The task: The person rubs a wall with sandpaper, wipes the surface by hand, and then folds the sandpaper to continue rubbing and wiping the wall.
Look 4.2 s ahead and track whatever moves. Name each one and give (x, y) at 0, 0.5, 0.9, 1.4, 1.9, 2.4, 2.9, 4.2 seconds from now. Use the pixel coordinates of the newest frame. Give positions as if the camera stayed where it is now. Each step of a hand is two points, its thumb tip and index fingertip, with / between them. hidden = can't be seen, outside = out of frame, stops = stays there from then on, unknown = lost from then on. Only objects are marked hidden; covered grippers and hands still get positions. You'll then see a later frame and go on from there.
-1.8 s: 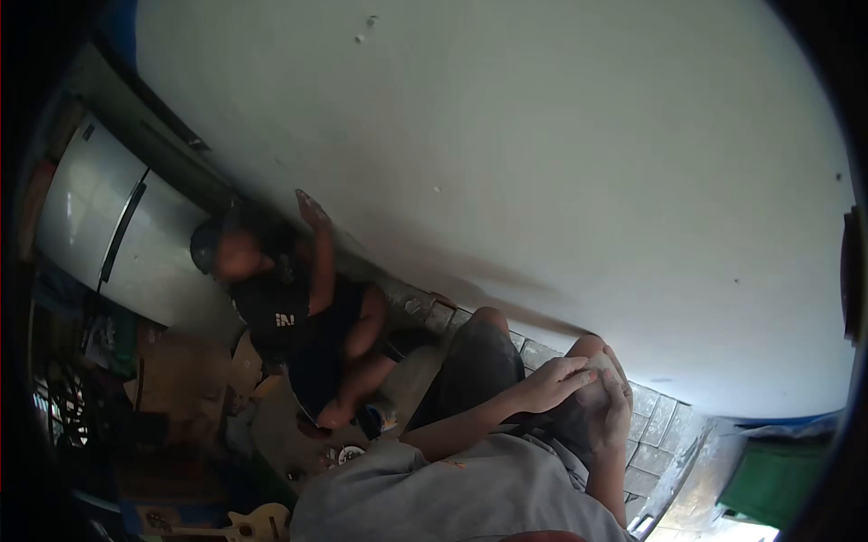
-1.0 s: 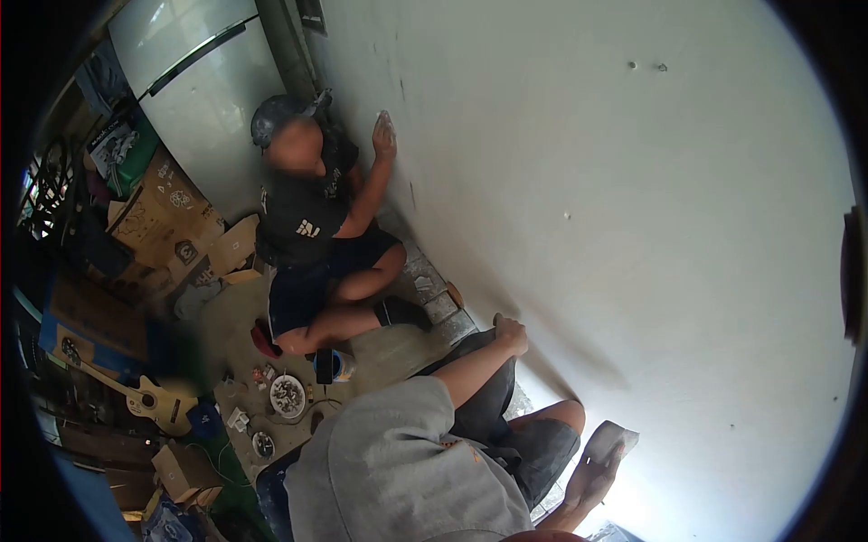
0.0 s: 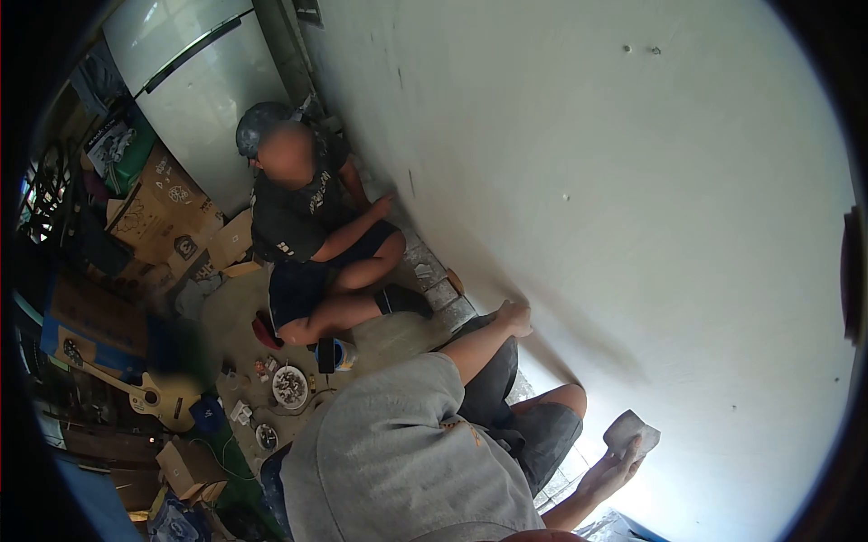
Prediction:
gray sandpaper sheet: (631, 435) (635, 396) (642, 399) (618, 380) (613, 381) (616, 378) (618, 373) (662, 406)
left hand: (528, 330)/(520, 322) (532, 305)/(525, 305) (534, 305)/(526, 302) (608, 386)/(612, 370) (597, 379)/(599, 374) (602, 377)/(602, 374) (602, 377)/(606, 370) (670, 254)/(680, 207)
right hand: (640, 441)/(644, 434) (643, 405)/(645, 402) (651, 400)/(657, 399) (626, 380)/(623, 389) (621, 380)/(620, 388) (620, 377)/(616, 381) (622, 373)/(619, 376) (666, 411)/(674, 407)

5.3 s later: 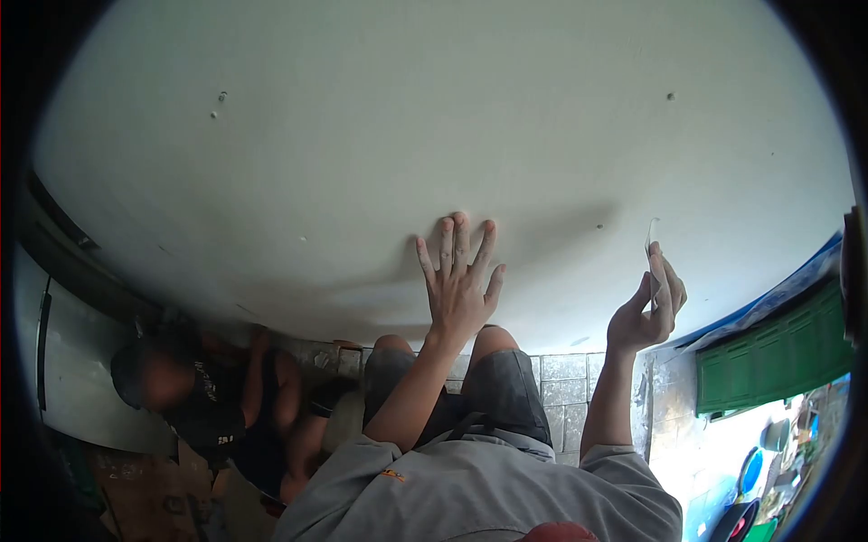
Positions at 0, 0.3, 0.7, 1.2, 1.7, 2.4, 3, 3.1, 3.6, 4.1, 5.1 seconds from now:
gray sandpaper sheet: (654, 260) (592, 246) (592, 242) (582, 238) (557, 318) (666, 323) (580, 260) (616, 252) (708, 132) (702, 119) (708, 123)
left hand: (506, 270)/(489, 222) (507, 272)/(490, 224) (506, 269)/(496, 223) (505, 266)/(492, 223) (511, 282)/(477, 231) (568, 351)/(576, 333) (490, 331)/(476, 284) (458, 307)/(413, 263) (459, 305)/(420, 252) unknown
right hand: (651, 266)/(653, 254) (585, 249)/(577, 237) (583, 244)/(578, 230) (584, 248)/(586, 232) (550, 313)/(541, 299) (659, 332)/(669, 314) (587, 263)/(571, 249) (625, 258)/(625, 238) (701, 159)/(702, 117) (671, 138)/(667, 104) (702, 155)/(685, 111)

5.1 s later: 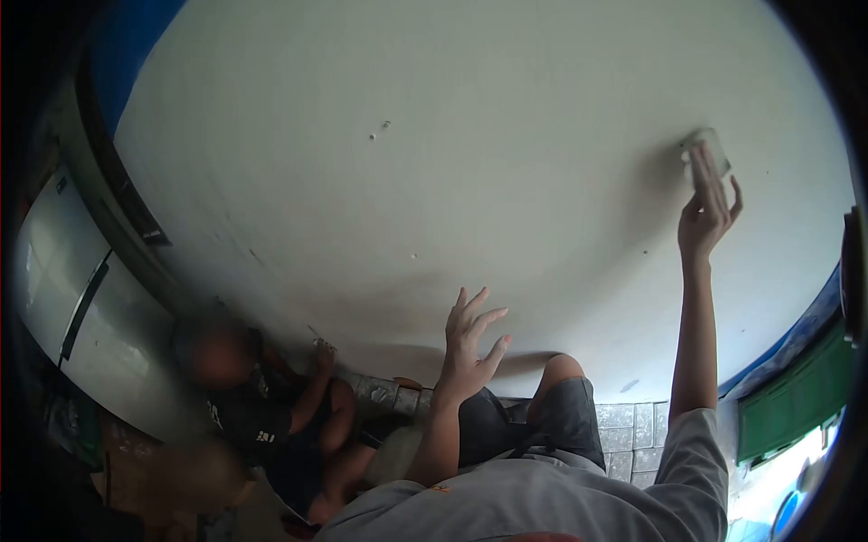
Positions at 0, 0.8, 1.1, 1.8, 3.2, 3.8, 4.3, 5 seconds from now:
gray sandpaper sheet: (705, 157) (702, 146) (667, 149) (581, 322) (625, 323) (659, 287) (653, 267) (657, 266)
left hand: (505, 338)/(505, 313) (504, 329)/(504, 310) (501, 332)/(501, 310) (583, 333)/(575, 324) (614, 333)/(612, 310) (564, 337)/(565, 323) (506, 342)/(509, 338) (508, 344)/(512, 342)
right hand: (706, 182)/(688, 152) (693, 167)/(681, 147) (665, 171)/(651, 158) (590, 324)/(591, 335) (616, 334)/(620, 327) (654, 280)/(656, 283) (648, 260)/(653, 257) (650, 255)/(651, 249)

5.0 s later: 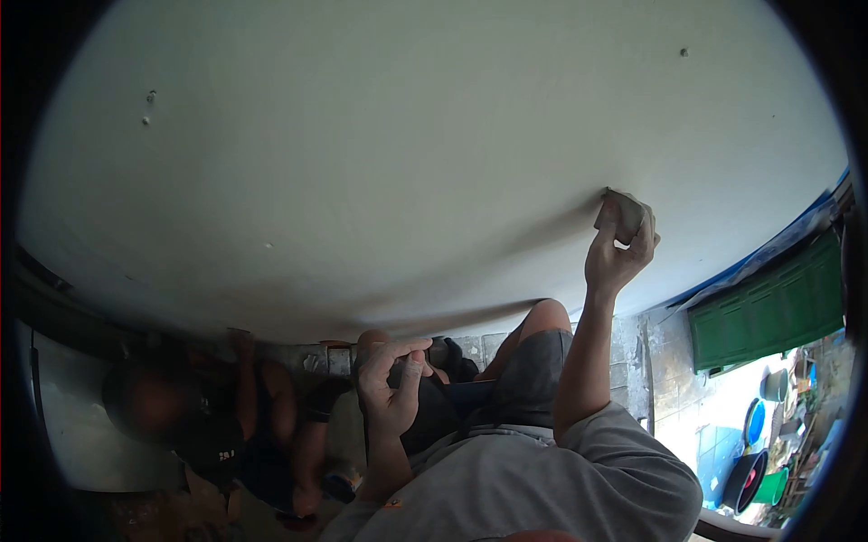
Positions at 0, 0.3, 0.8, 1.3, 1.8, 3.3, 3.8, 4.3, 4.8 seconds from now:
gray sandpaper sheet: (620, 217) (620, 214) (611, 209) (616, 208) (602, 210) (636, 292) (677, 305) (676, 297) (650, 247)
left hand: (417, 353)/(422, 345) (420, 347)/(426, 339) (439, 335)/(447, 329) (437, 341)/(445, 335) (421, 348)/(427, 339) (570, 262)/(563, 198) (606, 255)/(615, 209) (586, 329)/(612, 297) (588, 341)/(594, 303)
right hand: (608, 201)/(611, 193) (610, 202)/(612, 194) (607, 185)/(613, 195) (616, 192)/(616, 195) (604, 192)/(605, 203) (637, 278)/(640, 284) (679, 295)/(684, 295) (682, 290)/(684, 290) (645, 232)/(644, 234)

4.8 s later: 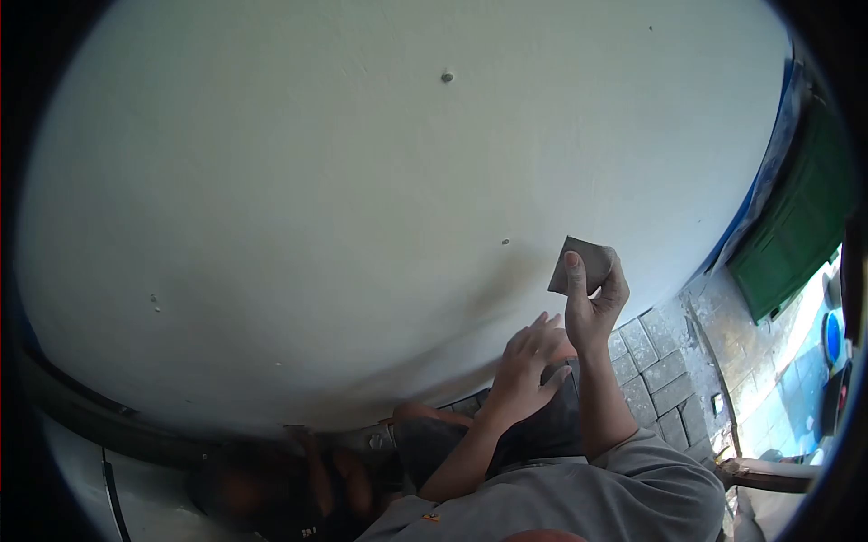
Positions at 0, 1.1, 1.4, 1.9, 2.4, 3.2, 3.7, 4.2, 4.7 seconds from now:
gray sandpaper sheet: (580, 267) (522, 264) (521, 265) (517, 280) (578, 298) (547, 262) (557, 285) (557, 308) (565, 295)
left hand: (568, 372)/(564, 334) (465, 334)/(380, 307) (465, 332)/(381, 305) (463, 327)/(389, 300) (540, 308)/(534, 250) (481, 366)/(433, 317) (474, 379)/(422, 326) (460, 382)/(408, 333) (456, 363)/(395, 316)
right hand: (567, 256)/(572, 256) (514, 248)/(517, 250) (517, 247)/(517, 251) (513, 264)/(517, 273) (575, 283)/(581, 280) (532, 253)/(542, 252) (539, 273)/(551, 268) (549, 295)/(559, 296) (544, 283)/(562, 270)

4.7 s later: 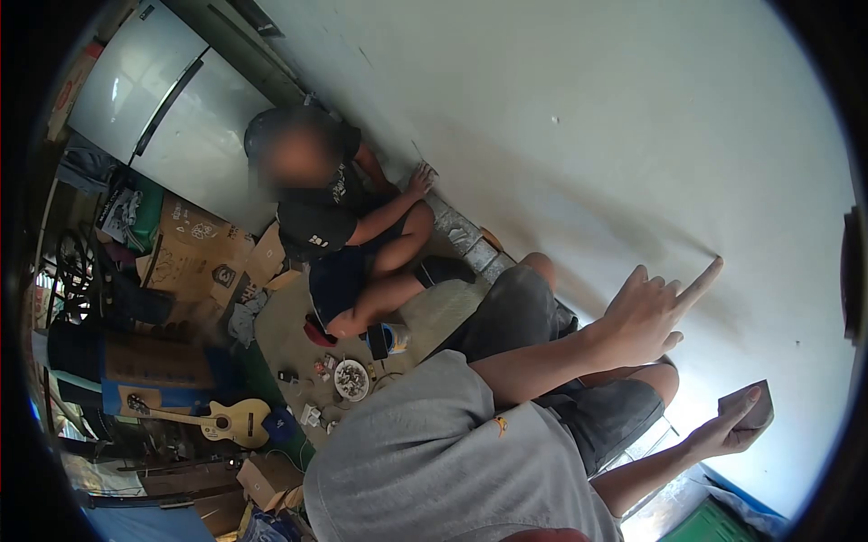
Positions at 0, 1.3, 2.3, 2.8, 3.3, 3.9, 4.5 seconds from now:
gray sandpaper sheet: (746, 408) (718, 381) (729, 337) (731, 318) (720, 312) (720, 314) (721, 325)
left hand: (670, 331)/(709, 256) (710, 364)/(704, 361) (723, 491)/(729, 497) (735, 463)/(742, 470) (739, 325)/(745, 326) (745, 333)/(752, 332) (727, 441)/(741, 442)
right hand: (758, 389)/(760, 393) (734, 377)/(713, 383) (746, 331)/(727, 341) (747, 313)/(727, 322) (734, 312)/(720, 308) (736, 308)/(720, 313) (735, 321)/(719, 325)

